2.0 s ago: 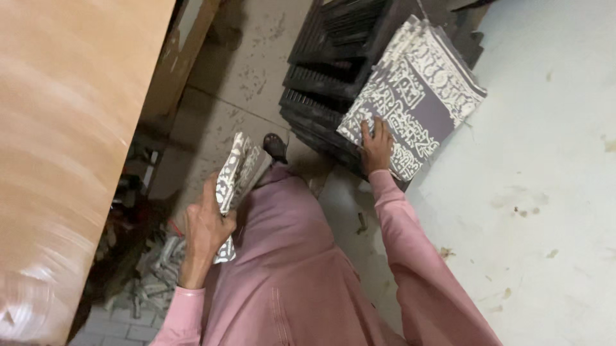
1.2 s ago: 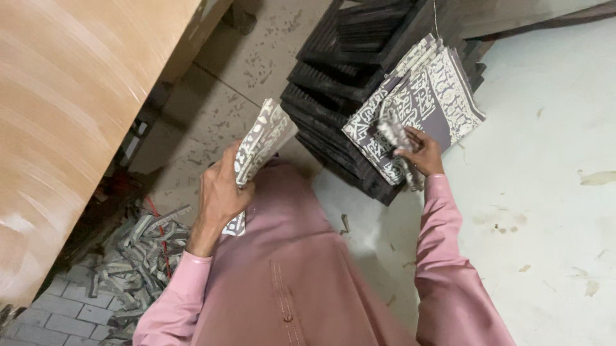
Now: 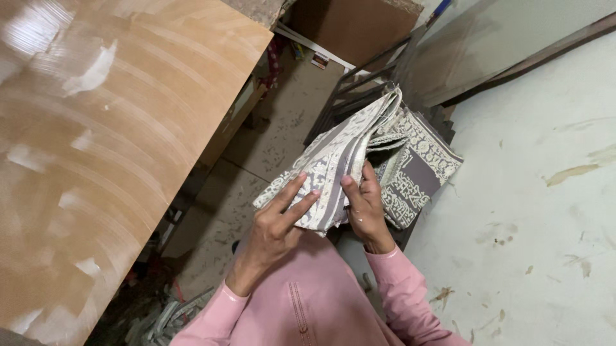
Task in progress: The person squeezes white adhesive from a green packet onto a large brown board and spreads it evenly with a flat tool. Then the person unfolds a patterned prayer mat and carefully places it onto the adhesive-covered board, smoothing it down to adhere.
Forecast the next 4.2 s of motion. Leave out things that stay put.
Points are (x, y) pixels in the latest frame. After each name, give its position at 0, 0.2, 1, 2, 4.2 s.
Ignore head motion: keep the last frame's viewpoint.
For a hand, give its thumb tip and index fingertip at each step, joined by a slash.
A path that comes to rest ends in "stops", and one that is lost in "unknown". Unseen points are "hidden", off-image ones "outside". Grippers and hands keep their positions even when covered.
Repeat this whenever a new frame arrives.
patterned calligraphy prayer mat: (337, 163) (325, 164) (321, 163) (309, 159) (123, 130)
left hand: (305, 227)/(319, 191) (318, 235)/(314, 187) (318, 194)/(300, 159) (172, 221)/(181, 219) outside
right hand: (347, 176)/(345, 154) (353, 174)/(345, 163) (379, 163)/(378, 168) (457, 74)/(454, 72) unknown

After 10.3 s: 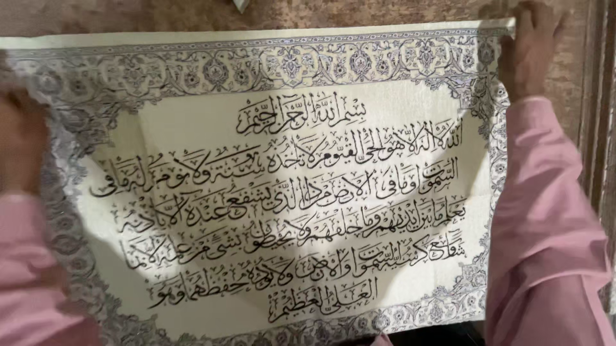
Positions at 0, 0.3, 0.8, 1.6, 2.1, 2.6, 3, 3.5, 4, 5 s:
patterned calligraphy prayer mat: (284, 192) (288, 203) (280, 196) (295, 209) (297, 208) (298, 207) (279, 218) (283, 217) (282, 220) (312, 210)
left hand: (43, 103)/(20, 75) (66, 322)/(36, 318) (110, 340)/(112, 327) (118, 342)/(118, 318) (129, 344)/(122, 328) (143, 328)/(136, 318) (133, 329)/(116, 320) (135, 327)/(110, 322) (137, 327)/(108, 325) (141, 333)/(133, 320)
right hand: (509, 39)/(513, 20) (511, 251)/(536, 259) (479, 278)/(478, 266) (479, 273)/(480, 264) (487, 268)/(477, 256) (479, 267)/(473, 255) (474, 269)/(483, 263) (476, 270)/(486, 269) (477, 273)/(486, 271) (481, 268)/(476, 258)

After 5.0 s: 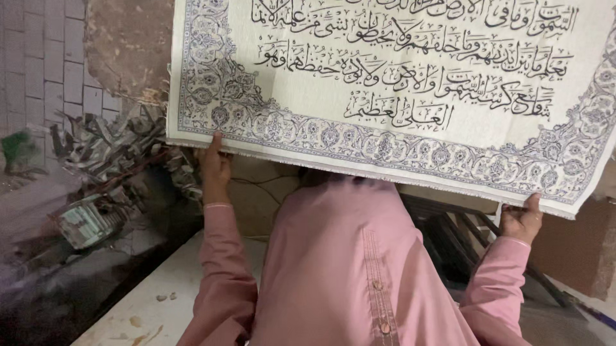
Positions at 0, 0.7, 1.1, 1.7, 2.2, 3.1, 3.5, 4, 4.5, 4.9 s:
patterned calligraphy prayer mat: (399, 62) (387, 64) (366, 72) (364, 75) (386, 69) (365, 71) (366, 70) (369, 73) (394, 58) (392, 53)
left hand: (219, 128)/(212, 124) (216, 131)/(207, 122) (207, 132)/(205, 123) (206, 132)/(205, 124) (217, 127)/(214, 122) (215, 132)/(209, 120) (214, 131)/(209, 117) (211, 129)/(208, 121) (221, 124)/(219, 122) (222, 125)/(212, 116)
right hand: (545, 185)/(539, 181) (542, 184)/(539, 176) (537, 189)/(543, 182) (537, 190)/(543, 184) (544, 188)/(537, 179) (547, 188)/(542, 178) (546, 191)/(542, 180) (546, 190)/(541, 182) (551, 183)/(542, 167) (555, 184)/(543, 175)

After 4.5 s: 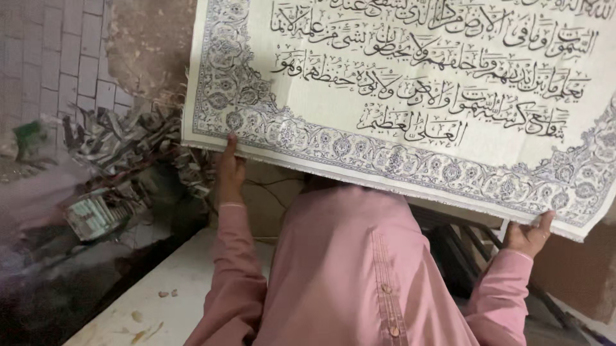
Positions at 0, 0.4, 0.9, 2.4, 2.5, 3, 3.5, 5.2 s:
patterned calligraphy prayer mat: (409, 72) (407, 67) (410, 66) (354, 17) (350, 10) (347, 1) outside outside
left hand: (233, 128)/(231, 126) (234, 130)/(224, 120) (236, 131)/(227, 120) (215, 103)/(199, 103) (214, 103)/(198, 103) (208, 106)/(201, 108) (204, 99)/(199, 107) (218, 108)/(207, 109)
right hand: (561, 205)/(552, 188) (564, 205)/(552, 195) (564, 207)/(555, 195) outside outside outside outside unknown

